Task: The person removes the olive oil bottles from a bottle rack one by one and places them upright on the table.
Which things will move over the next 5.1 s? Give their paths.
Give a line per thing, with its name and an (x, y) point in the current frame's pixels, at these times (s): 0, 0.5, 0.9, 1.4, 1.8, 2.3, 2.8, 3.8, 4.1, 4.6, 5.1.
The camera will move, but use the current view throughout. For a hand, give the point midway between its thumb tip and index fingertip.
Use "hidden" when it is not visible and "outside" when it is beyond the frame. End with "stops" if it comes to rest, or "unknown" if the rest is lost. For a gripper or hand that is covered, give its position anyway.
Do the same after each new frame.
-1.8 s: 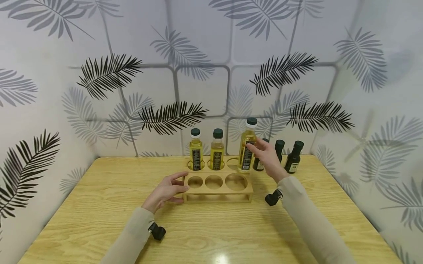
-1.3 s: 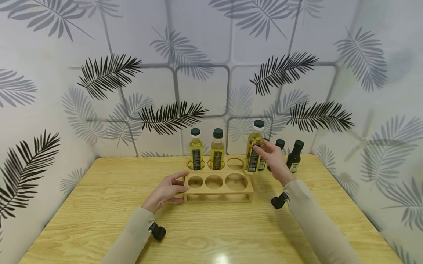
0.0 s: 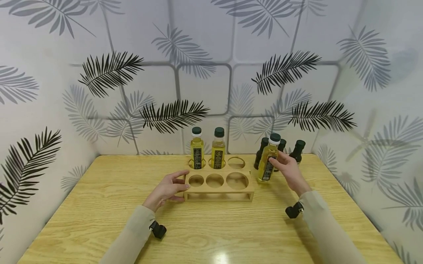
right hand: (268, 151) (269, 153) (268, 153) (270, 152) (271, 150) (272, 152) (258, 156) (229, 152) (224, 149) (220, 144) (219, 144)

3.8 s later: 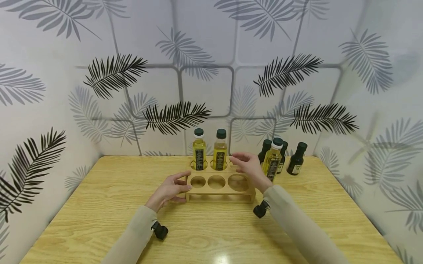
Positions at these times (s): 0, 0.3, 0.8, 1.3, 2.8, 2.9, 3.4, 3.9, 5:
olive oil bottle: (220, 153) (220, 153) (220, 153) (220, 152) (225, 146) (226, 147) (235, 150) (243, 157) (269, 159)
right hand: (230, 154) (226, 150) (222, 146) (221, 146) (227, 137) (228, 137) (236, 140) (242, 145) (266, 147)

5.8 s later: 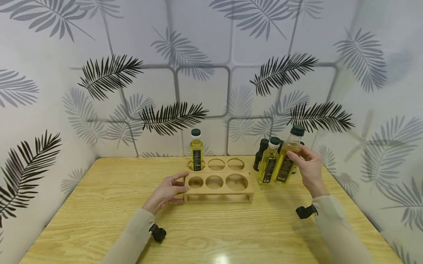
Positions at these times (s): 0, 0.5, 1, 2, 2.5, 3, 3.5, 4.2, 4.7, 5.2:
right hand: (283, 146) (286, 148) (288, 152) (287, 154) (287, 153) (287, 153) (288, 153) (293, 150) (290, 154) (282, 156)

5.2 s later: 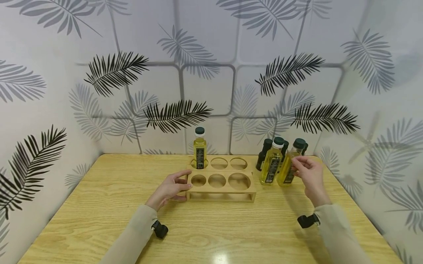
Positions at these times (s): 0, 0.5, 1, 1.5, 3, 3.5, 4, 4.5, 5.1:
right hand: (286, 156) (274, 159) (262, 163) (246, 163) (213, 152) (207, 149) (204, 145) (204, 144) (206, 136)

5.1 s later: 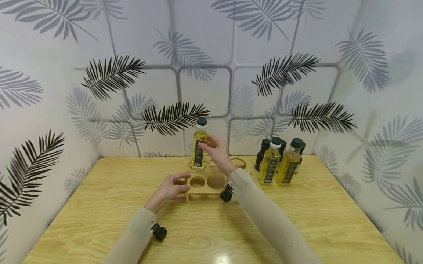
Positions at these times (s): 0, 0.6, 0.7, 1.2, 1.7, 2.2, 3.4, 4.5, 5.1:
olive oil bottle: (200, 145) (211, 144) (214, 145) (226, 151) (239, 153) (244, 155) (261, 161) (286, 164) (298, 164)
right hand: (204, 137) (213, 134) (216, 135) (228, 140) (239, 142) (244, 144) (259, 149) (284, 151) (297, 152)

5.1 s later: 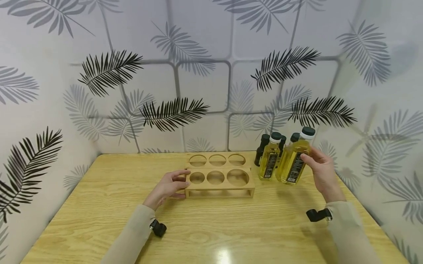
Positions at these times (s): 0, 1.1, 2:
olive oil bottle: (297, 158) (310, 158) (309, 159)
right hand: (297, 147) (312, 148) (310, 148)

